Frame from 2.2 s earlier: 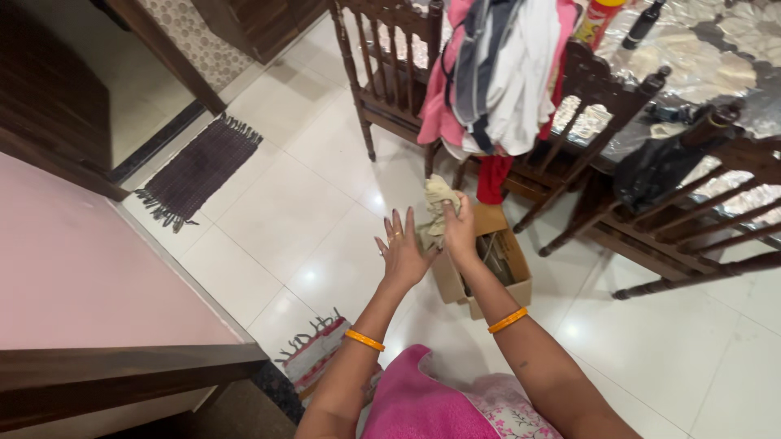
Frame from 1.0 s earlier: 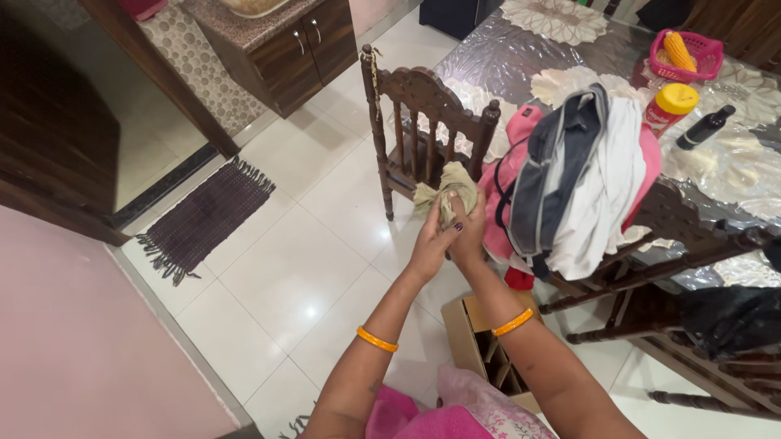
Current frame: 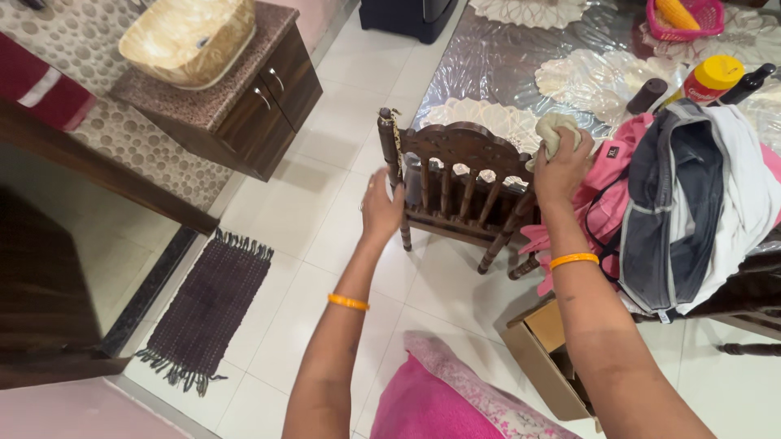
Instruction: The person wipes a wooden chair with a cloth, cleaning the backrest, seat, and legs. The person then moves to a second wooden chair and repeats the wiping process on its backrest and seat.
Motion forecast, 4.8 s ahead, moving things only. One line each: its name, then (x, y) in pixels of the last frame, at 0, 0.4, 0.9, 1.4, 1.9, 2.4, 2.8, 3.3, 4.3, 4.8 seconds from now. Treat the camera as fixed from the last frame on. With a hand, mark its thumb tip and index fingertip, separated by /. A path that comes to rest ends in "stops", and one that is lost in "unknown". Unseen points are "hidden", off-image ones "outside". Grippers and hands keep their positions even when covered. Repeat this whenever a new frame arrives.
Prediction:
beige cleaning cloth: (556, 132) (550, 131) (535, 154) (508, 204) (485, 264) (487, 268) (487, 271) (479, 283) (514, 270) (484, 271)
carved wooden chair with a small garland: (461, 183) (460, 185) (466, 196) (453, 218) (444, 240) (448, 243) stops
left hand: (400, 191)/(385, 172) (399, 130)/(366, 112) (406, 139)/(398, 131) (380, 174)/(371, 173) (361, 223)/(354, 213) (391, 232)/(405, 232) (397, 227)/(403, 229) (395, 223)/(400, 227) stops
right hand: (541, 148)/(559, 130) (537, 154)/(561, 130) (542, 177)/(536, 154) (524, 226)/(518, 201) (509, 279)/(502, 255) (504, 283)/(500, 260) (501, 282)/(507, 262) (509, 293)/(493, 263) (563, 238)/(572, 212) (504, 308)/(495, 280)

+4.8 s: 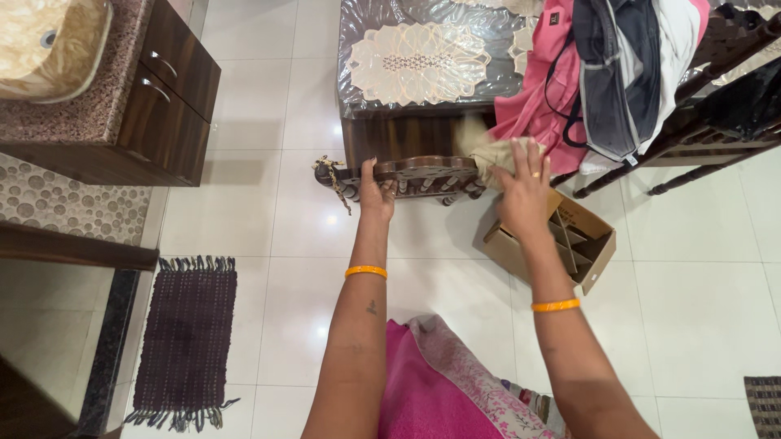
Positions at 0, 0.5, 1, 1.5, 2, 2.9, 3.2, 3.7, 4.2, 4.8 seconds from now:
beige cleaning cloth: (493, 156) (506, 190) (506, 190) (506, 190) (506, 190) (506, 190) (506, 190) (489, 133) (434, 113) (387, 134)
carved wooden chair with a small garland: (421, 171) (415, 176) (411, 183) (417, 199) (416, 194) (416, 169) (414, 167) (418, 171) (420, 171) (425, 167)
left hand: (372, 159)/(376, 162) (370, 164)/(376, 167) (374, 181)/(378, 182) (370, 189)/(373, 192) (370, 175)/(375, 179) (368, 134)/(373, 142) (367, 135)/(371, 143) (408, 182)/(385, 145) (411, 187)/(392, 137) (409, 186)/(388, 137)
right hand: (511, 194)/(496, 171) (475, 180)/(443, 187) (474, 172)/(458, 177) (469, 186)/(456, 191) (469, 168)/(454, 175) (466, 128)/(450, 142) (466, 129)/(450, 142) (493, 149)/(486, 123) (446, 133)/(461, 109) (395, 136)/(394, 122)

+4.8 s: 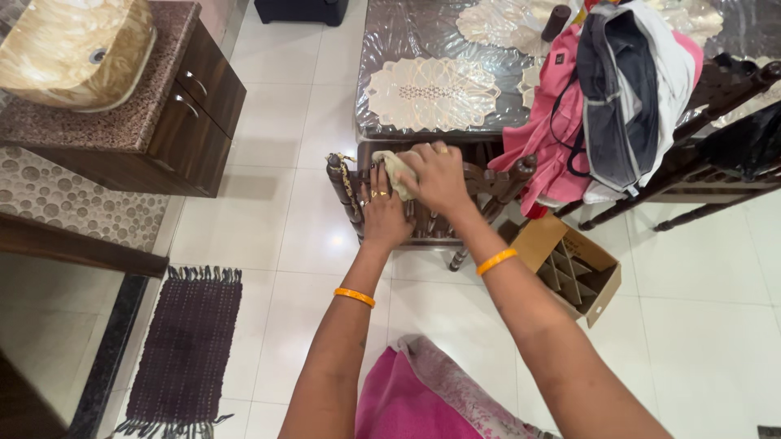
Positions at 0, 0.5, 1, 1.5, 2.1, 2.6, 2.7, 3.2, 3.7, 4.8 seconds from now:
beige cleaning cloth: (395, 171) (471, 166) (453, 170) (463, 161) (412, 163) (368, 154) (368, 149) (396, 145) (402, 121) (460, 11)
carved wooden chair with a small garland: (430, 201) (434, 204) (431, 200) (424, 196) (390, 193) (405, 184) (407, 183) (387, 175) (391, 158) (401, 99)
left hand: (414, 218)/(397, 171) (403, 203)/(398, 154) (428, 177)/(419, 147) (408, 176)/(412, 142) (347, 150)/(357, 144) (343, 144)/(361, 133) (343, 144)/(360, 136) (336, 140)/(351, 134) (340, 111)/(347, 121) (347, 19)/(355, 34)
right hand: (403, 171)/(403, 158) (495, 169)/(492, 159) (460, 145)/(460, 156) (496, 142)/(486, 150) (420, 128)/(430, 142) (346, 167)/(351, 153) (349, 170)/(353, 158) (421, 117)/(421, 137) (421, 85)/(425, 105) (472, 6)/(479, 19)

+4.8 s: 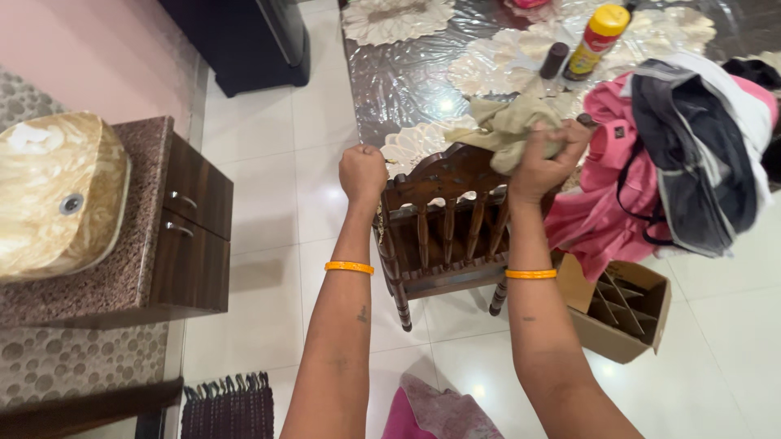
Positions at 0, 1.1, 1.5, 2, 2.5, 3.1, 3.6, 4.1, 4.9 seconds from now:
beige cleaning cloth: (517, 127) (498, 107) (400, 166) (397, 124) (413, 97) (427, 90) (446, 100) (481, 85) (453, 65)
carved wooden chair with a small garland: (451, 219) (439, 182) (446, 170) (433, 155) (428, 145) (436, 148) (432, 152) stops
left hand: (367, 148)/(378, 158) (415, 119)/(424, 90) (423, 99)/(422, 82) (403, 79)/(417, 74) (395, 65)/(411, 56) (407, 65)/(423, 58) (413, 77)/(424, 61) (414, 85)/(416, 64) (420, 92)/(416, 61)
right hand: (537, 124)/(546, 132) (547, 93)/(533, 101) (395, 158)/(404, 128) (397, 122)/(412, 94) (396, 113)/(406, 86) (412, 108)/(422, 83) (442, 114)/(459, 87) (470, 87)/(491, 63) (458, 79)/(460, 54)

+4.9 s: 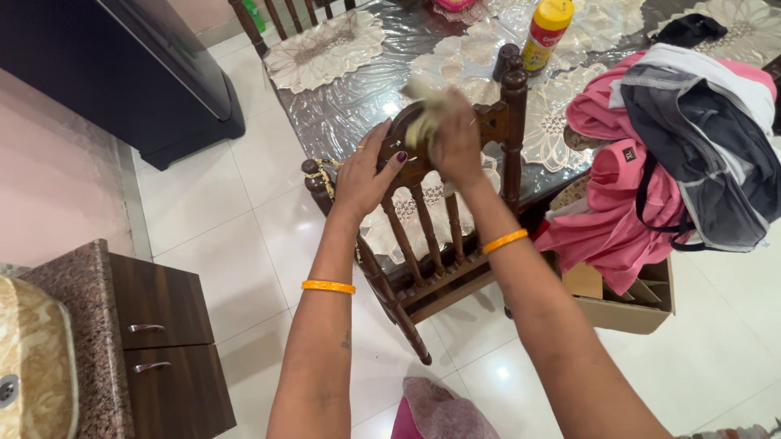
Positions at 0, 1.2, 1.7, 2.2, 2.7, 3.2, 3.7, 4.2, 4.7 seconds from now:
beige cleaning cloth: (427, 112) (516, 69) (519, 229) (528, 181) (513, 168) (503, 230) (495, 160) (489, 200) (488, 206)
carved wooden chair with a small garland: (427, 213) (438, 209) (445, 200) (450, 203) (445, 206) (444, 212) (432, 210) stops
left hand: (404, 154)/(387, 119) (412, 172)/(387, 121) (407, 162)/(386, 121) (412, 171)/(394, 130) (407, 165)/(390, 122) (409, 169)/(393, 124) (408, 171)/(391, 125) (410, 172)/(392, 126) (411, 176)/(395, 129)
right hand: (436, 125)/(433, 99) (495, 62)/(507, 55) (507, 238)/(536, 215) (502, 195)/(531, 171) (481, 179)/(501, 157) (486, 225)/(500, 212) (474, 166)/(495, 150) (481, 205)/(508, 183) (474, 207)/(491, 196)

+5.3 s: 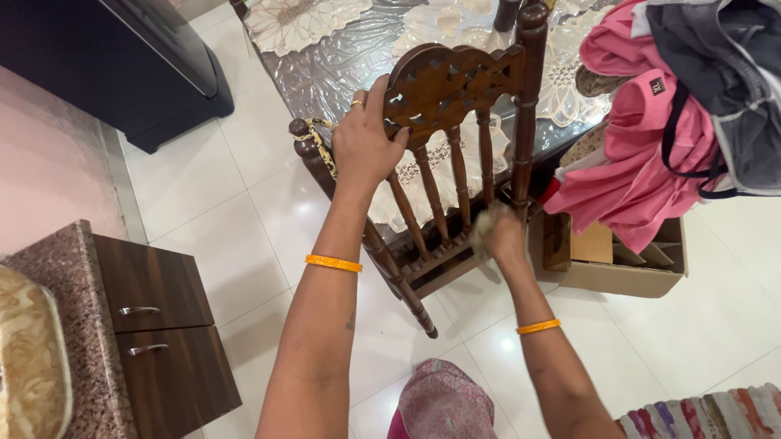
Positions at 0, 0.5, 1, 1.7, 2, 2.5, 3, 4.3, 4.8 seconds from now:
beige cleaning cloth: (488, 228) (459, 160) (473, 220) (444, 129) (449, 205) (428, 244) (407, 180) (414, 253) (434, 248)
left hand: (404, 134)/(382, 77) (400, 133)/(377, 75) (400, 131)/(374, 75) (406, 113)/(384, 76) (414, 123)/(380, 79) (413, 110)/(385, 69) (416, 122)/(382, 72) (410, 133)/(388, 93) (406, 120)/(385, 85)
right hand: (487, 230)/(492, 206) (446, 170)/(466, 150) (465, 229)/(464, 217) (406, 148)/(420, 132) (431, 217)/(447, 205) (437, 243)/(442, 220) (389, 199)/(393, 183) (418, 273)/(414, 264) (441, 261)/(437, 234)

